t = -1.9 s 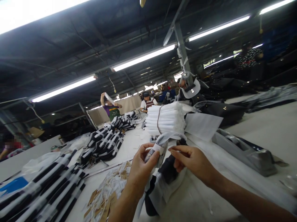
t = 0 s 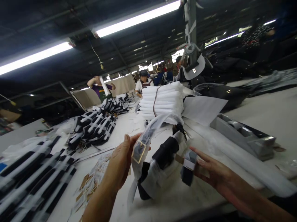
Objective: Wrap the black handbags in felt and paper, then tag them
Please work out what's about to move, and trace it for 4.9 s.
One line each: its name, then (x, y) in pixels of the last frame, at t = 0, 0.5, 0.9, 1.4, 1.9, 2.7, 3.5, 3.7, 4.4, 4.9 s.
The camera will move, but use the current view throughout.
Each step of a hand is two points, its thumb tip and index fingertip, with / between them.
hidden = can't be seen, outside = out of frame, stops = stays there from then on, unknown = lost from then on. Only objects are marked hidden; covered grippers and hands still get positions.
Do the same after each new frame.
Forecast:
black handbag wrapped in white felt: (160, 163) (164, 175) (163, 177) (163, 182) (162, 185) (163, 185) (162, 185) (164, 183) (166, 181) (174, 164)
small protective paper strip: (185, 162) (170, 152) (161, 150) (159, 153) (160, 151) (167, 160) (160, 156) (159, 153) (158, 153) (160, 146)
left hand: (127, 134)/(142, 136) (155, 142)/(152, 137) (158, 146)/(148, 143) (152, 140)/(141, 133) (162, 149)/(159, 144) (165, 148)/(154, 135) (170, 155)/(161, 144) (167, 153)/(163, 143) (156, 154)/(161, 140) (157, 148)/(155, 140)
right hand: (199, 157)/(188, 147) (190, 151)/(181, 135) (173, 142)/(167, 126) (174, 146)/(163, 134) (175, 147)/(165, 129) (186, 141)/(172, 140) (168, 158)/(165, 155) (168, 153)/(166, 154) (165, 153)/(166, 154) (164, 151)/(165, 154)

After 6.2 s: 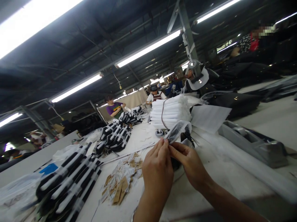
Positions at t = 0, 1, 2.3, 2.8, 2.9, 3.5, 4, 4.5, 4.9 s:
black handbag wrapped in white felt: (180, 151) (166, 169) (167, 168) (170, 163) (168, 165) (158, 165) (159, 160) (161, 162) (161, 162)
small protective paper strip: (168, 143) (159, 146) (163, 148) (165, 148) (165, 148) (173, 147) (175, 147) (161, 138) (161, 138)
hang tag with string: hidden hidden hidden hidden hidden hidden hidden (142, 147) (139, 154)
left hand: (165, 151)/(168, 141) (159, 141)/(155, 137) (162, 145)/(160, 143) (171, 147)/(161, 135) (170, 147)/(160, 132) (137, 153)/(138, 152) (146, 161)/(145, 159) (130, 133)/(130, 136) (135, 119)/(134, 121)
right hand: (169, 146)/(164, 144) (175, 146)/(167, 150) (165, 150)/(164, 154) (166, 145)/(167, 139) (166, 143)/(166, 137) (172, 148)/(180, 146) (174, 148)/(177, 146) (175, 148)/(174, 148) (142, 139)/(139, 130)

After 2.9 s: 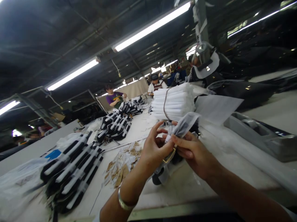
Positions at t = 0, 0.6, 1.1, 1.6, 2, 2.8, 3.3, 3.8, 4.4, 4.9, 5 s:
black handbag wrapped in white felt: (174, 158) (159, 156) (160, 151) (164, 155) stops
small protective paper strip: (168, 139) (177, 138) (178, 138) (163, 129) stops
hang tag with string: hidden hidden hidden (143, 137) (141, 145) (186, 169) (172, 165) (167, 166) (163, 163) (160, 162) (162, 161)
left hand: (176, 139)/(164, 122) (138, 143)/(139, 141) (147, 150)/(146, 148) (130, 123)/(130, 125) (136, 106)/(134, 109) (149, 133)/(150, 136) (158, 152)/(159, 148) (158, 148)/(157, 144) (145, 138)/(145, 135) (140, 139)/(141, 134) (141, 141)/(141, 134)
right hand: (172, 135)/(171, 128) (177, 140)/(184, 138) (178, 139)/(181, 137) (180, 139)/(179, 139) (144, 129)/(140, 120) (170, 148)/(168, 150) (160, 147)/(158, 149) (161, 154)/(160, 149) (165, 168)/(162, 153) (165, 168)/(160, 154) (167, 166)/(161, 156)

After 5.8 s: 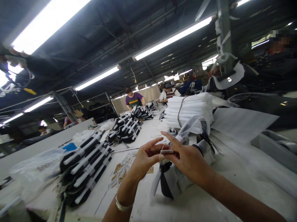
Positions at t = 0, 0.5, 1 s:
hang tag with string: (167, 152) (166, 156) (163, 160)
left hand: (165, 157)/(163, 139) (164, 158)/(165, 139) (157, 168)/(158, 164)
right hand: (168, 153)/(162, 133) (166, 153)/(163, 136) (170, 157)/(162, 152)

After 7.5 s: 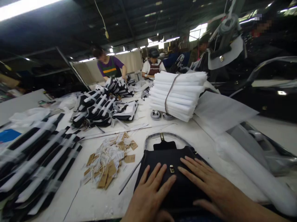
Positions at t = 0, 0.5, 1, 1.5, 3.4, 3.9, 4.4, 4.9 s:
black handbag with gold clasp: (172, 176) (172, 169) (175, 168) (174, 169) hidden (169, 170) stops
white felt wrapping sheet: (224, 112) (224, 112) (224, 112) (224, 112) (224, 112) (236, 99) (169, 159) (170, 164)
left hand: (169, 221)/(173, 178) (173, 198)/(179, 180) (172, 193)/(178, 179) (172, 195)/(177, 179) unknown
right hand: (199, 197)/(180, 172) (194, 187)/(179, 172) (158, 135)/(159, 132) (170, 156)/(167, 158) (202, 142)/(196, 135) (247, 86)/(245, 88) (190, 178)/(175, 165) (187, 185)/(167, 170)

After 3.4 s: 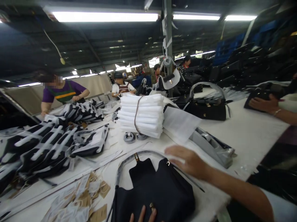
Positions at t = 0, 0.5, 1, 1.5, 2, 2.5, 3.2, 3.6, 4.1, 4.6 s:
white felt wrapping sheet: (181, 125) (185, 112) (147, 193) (151, 198) (151, 203) (152, 199) (147, 174) (149, 171) (151, 171) (147, 186)
right hand: (172, 160)/(166, 153) (187, 102)/(187, 104) (170, 210)/(154, 199) (172, 219)/(147, 210) outside/(146, 214) outside/(148, 206) (160, 181)/(155, 184) (163, 179)/(160, 191) (164, 178)/(162, 191) (162, 211)/(148, 200)

